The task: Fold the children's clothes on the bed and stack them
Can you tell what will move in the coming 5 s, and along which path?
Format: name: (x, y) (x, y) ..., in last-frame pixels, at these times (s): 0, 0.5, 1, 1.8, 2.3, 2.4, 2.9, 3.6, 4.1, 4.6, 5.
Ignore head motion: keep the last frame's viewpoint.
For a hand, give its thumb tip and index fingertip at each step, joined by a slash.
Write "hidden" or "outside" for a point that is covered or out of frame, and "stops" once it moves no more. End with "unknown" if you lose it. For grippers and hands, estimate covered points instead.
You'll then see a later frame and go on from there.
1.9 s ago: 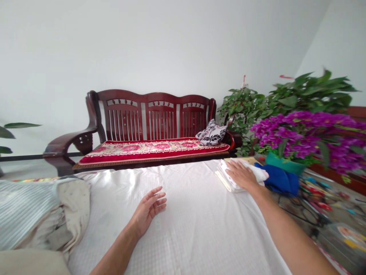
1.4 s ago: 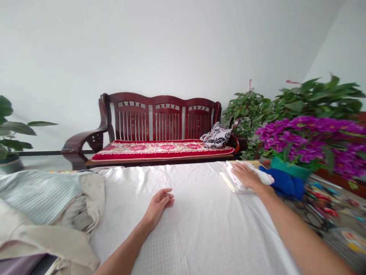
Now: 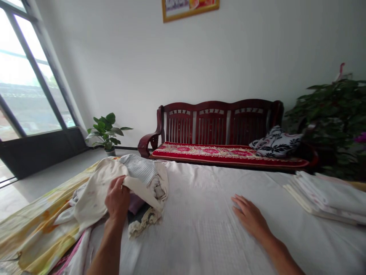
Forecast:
cream patterned shirt with purple collar: (106, 187) (178, 200) (204, 212) (210, 219) (205, 218) (204, 216) (204, 219) (209, 211) (210, 209) (232, 194) (234, 222)
left hand: (122, 184)/(126, 178) (189, 185)/(194, 175) (179, 196)/(180, 186) (184, 200)/(186, 207) (180, 201)/(180, 200) (178, 197)/(179, 196) (178, 197)/(176, 199) (183, 206)/(183, 192) (181, 194)/(180, 194) (173, 157)/(168, 157) (185, 161)/(182, 162)
right hand: (235, 206)/(231, 199) (240, 202)/(233, 199) (239, 204)/(235, 199) (247, 210)/(243, 214) (236, 228)/(230, 222) (238, 220)/(234, 218) (234, 216)/(231, 212) (247, 210)/(242, 204) (250, 205)/(251, 207) (309, 164)/(303, 165) (259, 161)/(260, 165)

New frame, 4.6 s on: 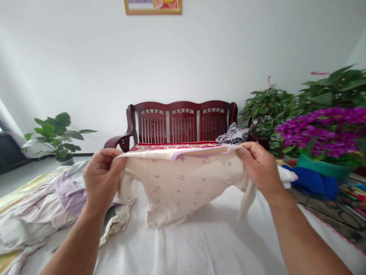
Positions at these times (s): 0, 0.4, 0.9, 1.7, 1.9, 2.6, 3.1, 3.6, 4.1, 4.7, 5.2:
cream patterned shirt with purple collar: (182, 182) (194, 207) (191, 216) (193, 214) (194, 212) (194, 215) (192, 214) stops
left hand: (126, 155)/(121, 155) (151, 159)/(148, 160) (181, 201)/(179, 187) (177, 207)/(177, 194) (178, 196)/(180, 191) (186, 192)/(179, 182) (179, 177)/(179, 179) (183, 177)/(185, 178) (177, 176)/(179, 176) (182, 181)/(183, 174) (165, 182)/(166, 177)
right hand: (238, 148)/(237, 150) (214, 151)/(215, 154) (201, 201)/(198, 189) (240, 190)/(240, 194) (226, 173)/(222, 176) (213, 191)/(208, 180) (217, 190)/(208, 185) (209, 177)/(203, 175) (214, 175)/(210, 174) (206, 182)/(206, 174) (203, 186)/(202, 178)

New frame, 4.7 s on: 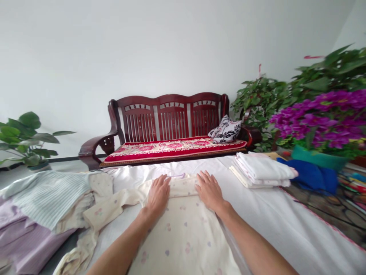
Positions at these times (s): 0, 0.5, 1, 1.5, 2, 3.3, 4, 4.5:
cream patterned shirt with purple collar: (182, 223) (180, 224) (180, 227) (180, 226) (182, 227) (179, 228) (179, 228) (175, 203)
left hand: (168, 187)/(170, 178) (147, 191)/(150, 184) (113, 197)/(113, 198) (155, 178)/(157, 176) (159, 195)/(159, 182) (135, 221)/(145, 205) (134, 242)/(146, 237) (139, 217)/(141, 228)
right hand: (196, 185)/(196, 175) (193, 190)/(192, 180) (195, 187)/(192, 182) (195, 182)/(188, 182) (191, 180)/(188, 170) (216, 200)/(206, 190) (210, 225)/(202, 220) (209, 202)/(209, 207)

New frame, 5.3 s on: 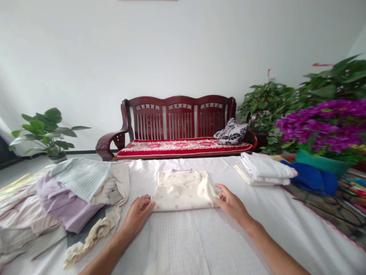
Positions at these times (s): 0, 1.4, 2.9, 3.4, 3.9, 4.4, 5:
cream patterned shirt with purple collar: (184, 192) (185, 194) (183, 178) (184, 179) (181, 178) (180, 193) (181, 191)
left hand: (154, 202)/(154, 208) (153, 205)/(152, 210) (156, 168)/(157, 170) (159, 173)/(155, 172) (159, 173)/(159, 175) (152, 192)/(151, 185) (175, 200)/(174, 187)

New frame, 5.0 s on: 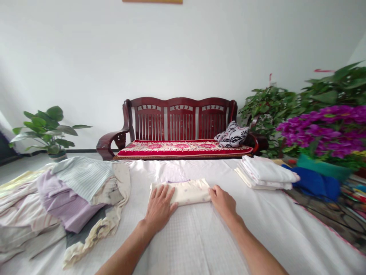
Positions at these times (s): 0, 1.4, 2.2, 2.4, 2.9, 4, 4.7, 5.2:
cream patterned shirt with purple collar: (182, 192) (178, 194) (182, 193) (182, 204) (181, 214) (178, 207) (184, 191) (179, 196)
left hand: (175, 202)/(175, 188) (153, 190)/(146, 181) (169, 189)/(176, 184) (161, 186)/(177, 197) (180, 200)/(182, 195) (174, 190)/(168, 182) (178, 191)/(176, 182) (167, 186)/(173, 188)
right hand: (211, 188)/(212, 192) (185, 204)/(182, 190) (201, 191)/(194, 179) (200, 189)/(192, 180) (192, 195)/(185, 185) (184, 191)/(181, 185) (197, 184)/(196, 181) (191, 186)/(183, 182)

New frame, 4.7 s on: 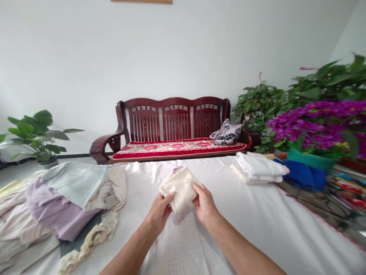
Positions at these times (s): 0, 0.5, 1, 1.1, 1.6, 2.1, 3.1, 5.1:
cream patterned shirt with purple collar: (181, 191) (176, 196) (175, 200) (178, 197) (184, 202) (182, 203) (216, 172) (247, 159)
left hand: (174, 191)/(173, 182) (164, 186)/(170, 188) (165, 189)/(169, 189) (164, 188)/(169, 189) (175, 195)/(168, 177) (168, 194)/(165, 193) (169, 194)/(165, 184) (177, 201)/(176, 201)
right hand: (193, 182)/(192, 180) (187, 185)/(180, 181) (181, 209)/(177, 190) (181, 205)/(179, 189) (189, 192)/(185, 185) (188, 195)/(185, 184) (223, 170)/(221, 165) (245, 158)/(242, 155)

